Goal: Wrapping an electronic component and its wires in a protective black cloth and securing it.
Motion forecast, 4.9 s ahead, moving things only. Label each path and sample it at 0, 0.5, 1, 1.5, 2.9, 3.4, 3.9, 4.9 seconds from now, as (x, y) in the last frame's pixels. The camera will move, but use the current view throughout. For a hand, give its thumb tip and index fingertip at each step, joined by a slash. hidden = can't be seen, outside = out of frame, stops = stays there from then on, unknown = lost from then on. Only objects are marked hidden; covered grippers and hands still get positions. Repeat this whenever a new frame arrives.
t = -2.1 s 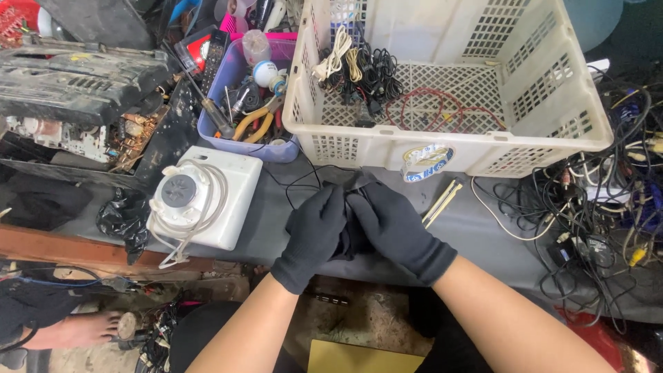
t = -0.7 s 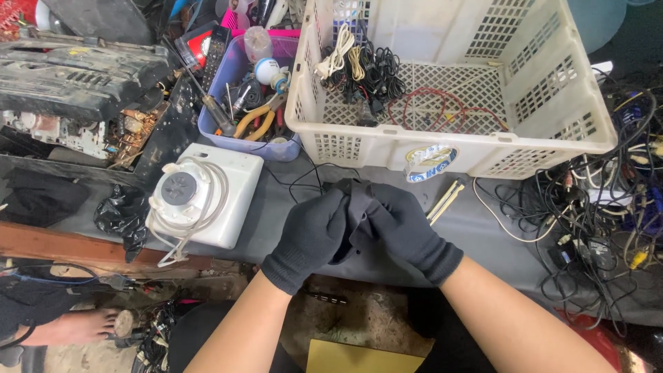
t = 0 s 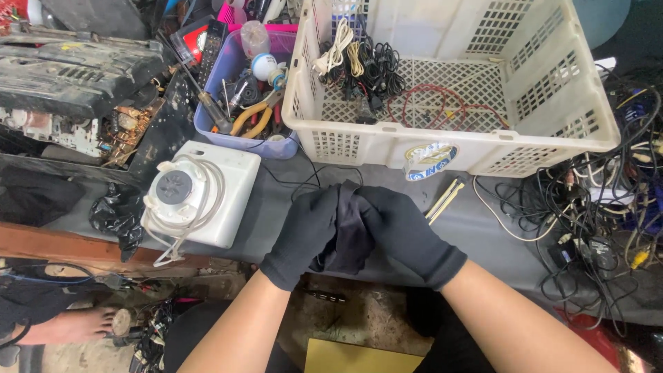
black cloth: (349, 230) (362, 230) (348, 231) (361, 234) (355, 218) (344, 234) (343, 235) (360, 182)
left hand: (341, 211)/(339, 197) (362, 207)/(347, 212) (342, 181)/(343, 216) (357, 204)/(340, 213) (339, 185)/(340, 180) (337, 189)/(335, 187) (343, 192)/(343, 186) (383, 215)/(387, 219)
right hand: (352, 199)/(346, 195) (357, 195)/(350, 199) (351, 201)/(343, 195) (367, 183)/(351, 196) (383, 183)/(378, 184) (354, 191)/(345, 199) (346, 201)/(350, 228) (369, 176)/(359, 176)

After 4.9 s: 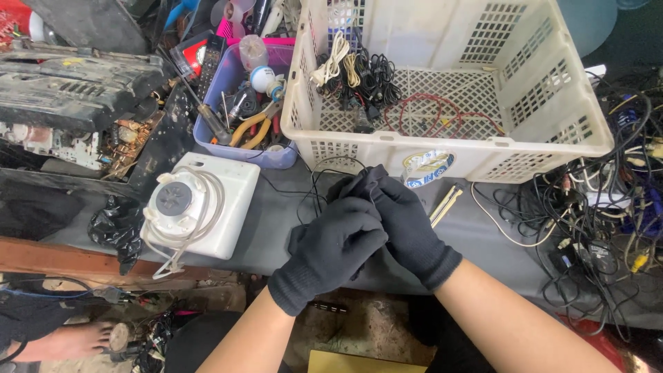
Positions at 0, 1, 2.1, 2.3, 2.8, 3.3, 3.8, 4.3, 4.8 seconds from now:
black cloth: (359, 189) (352, 224) (371, 212) (372, 211) (359, 230) (361, 210) (379, 198) (388, 190) (396, 199)
thin black cable: (316, 181) (311, 173) (317, 170) (317, 170) (315, 173) (313, 183) (318, 185) (328, 188) (407, 230)
left hand: (383, 221)/(387, 225) (356, 199)/(344, 180) (357, 202)/(366, 196) (364, 205)/(356, 194) (356, 202)/(343, 193) (365, 218)/(350, 231) (372, 216)/(359, 238) (388, 224)/(357, 256) (398, 270)/(352, 281)
right hand: (368, 183)/(358, 183) (360, 190)/(361, 196) (376, 183)/(364, 184) (379, 184)/(372, 180) (354, 194)/(353, 185) (362, 194)/(361, 186) (396, 161)/(384, 154) (416, 156)/(402, 147) (425, 185)/(431, 144)

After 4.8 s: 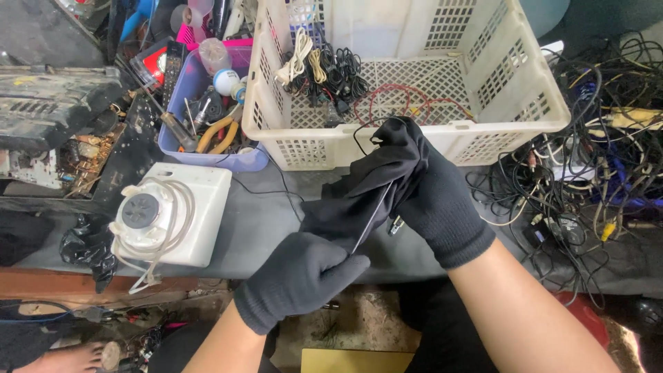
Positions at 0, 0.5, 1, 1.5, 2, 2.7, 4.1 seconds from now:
black cloth: (360, 190) (364, 209) (395, 207) (372, 210) (395, 207) (431, 206) (419, 213)
thin black cable: (371, 220) (312, 209) (333, 177) (318, 181) (433, 240) (387, 179) (389, 221)
left hand: (363, 260)/(320, 275) (278, 201)/(255, 231) (394, 224)/(384, 235) (397, 235)/(376, 256) (430, 273)/(387, 289) (311, 189)/(294, 214) (352, 193)/(344, 230)
right hand: (387, 173)/(389, 133) (396, 171)/(376, 167) (389, 225)/(413, 200) (390, 215)/(412, 191) (430, 189)/(446, 175) (485, 169)/(495, 166) (459, 170)/(469, 169)

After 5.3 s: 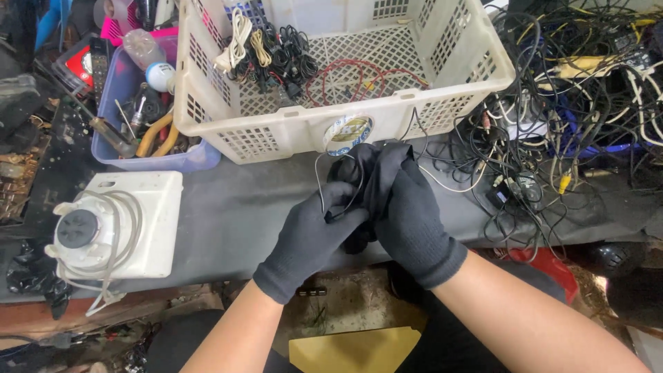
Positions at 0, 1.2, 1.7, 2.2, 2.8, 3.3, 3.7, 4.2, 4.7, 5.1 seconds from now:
black cloth: (371, 184) (395, 178) (368, 194) (360, 194) (387, 181) (389, 181) (413, 175) (359, 203) (323, 190) (333, 183)
thin black cable: (329, 197) (280, 190) (320, 196) (315, 194) (321, 227) (293, 234) (276, 232) (265, 211) (263, 183) (221, 189)
left hand: (366, 210)/(357, 187) (296, 210)/(281, 231) (340, 187)/(346, 203) (327, 188)/(338, 210) (318, 226)/(291, 242) (281, 244)/(246, 248) (203, 196)/(181, 217) (246, 170)/(254, 183) (281, 167)/(298, 168) (182, 159)/(194, 159)
right hand: (361, 185)/(380, 165) (438, 134)/(445, 136) (394, 193)/(400, 191) (397, 190)/(401, 188) (440, 140)/(440, 139) (446, 130)/(451, 132) (472, 109)/(470, 113) (352, 205)/(355, 219) (308, 194)/(313, 199) (266, 192)/(279, 206)

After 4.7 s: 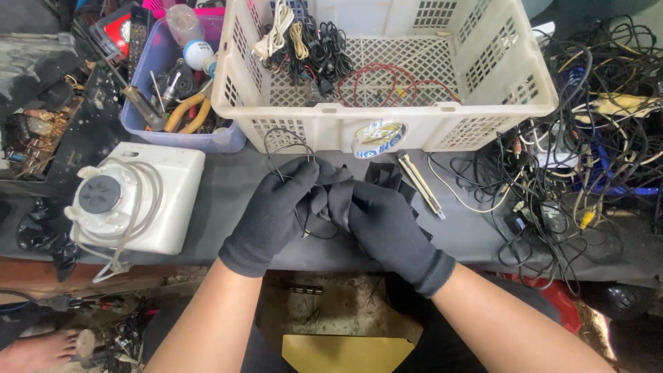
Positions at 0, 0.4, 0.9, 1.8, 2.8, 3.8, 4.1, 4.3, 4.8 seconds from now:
black cloth: (352, 192) (362, 185) (346, 191) (303, 214) (302, 225) stops
thin black cable: (295, 176) (252, 176) (180, 175) (168, 192) (244, 160) (281, 169) (285, 179) (291, 180) (287, 197)
left hand: (317, 163)/(332, 166) (218, 141)/(231, 142) (54, 151)/(53, 144) (49, 154)/(37, 151) (247, 189)/(231, 156) (269, 165)/(276, 138) (273, 162)/(280, 166) (277, 160)/(283, 172) (280, 163)/(282, 180)
right hand: (338, 193)/(340, 199) (295, 185)/(306, 201) (314, 200)/(312, 207) (294, 177)/(294, 166) (382, 100)/(351, 115) (275, 186)/(271, 189) (279, 185)/(284, 173) (277, 189)/(287, 167) (278, 193)/(276, 201)

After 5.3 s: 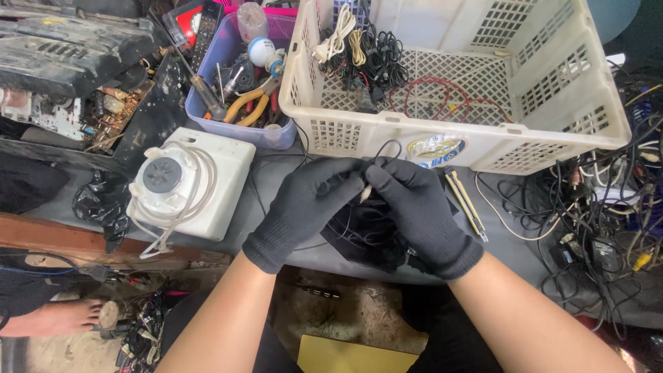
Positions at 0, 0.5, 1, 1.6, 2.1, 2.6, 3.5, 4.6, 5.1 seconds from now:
thin black cable: (373, 178) (397, 175) (350, 173) (350, 175) (360, 166) (358, 171) (345, 183) (356, 176) (351, 186)
left hand: (363, 181)/(365, 166) (366, 196)/(371, 206) (346, 176)/(346, 189) (341, 158)/(340, 166) (360, 165)/(363, 152) (362, 162)/(369, 160) (338, 167)/(333, 181) (361, 196)/(348, 220) (345, 179)/(346, 192)
right hand: (362, 169)/(361, 170) (406, 145)/(393, 147) (356, 176)/(356, 197) (352, 181)/(349, 201) (355, 168)/(353, 181) (347, 183)/(346, 192) (342, 192)/(341, 209) (357, 181)/(359, 201) (352, 189)/(348, 217)

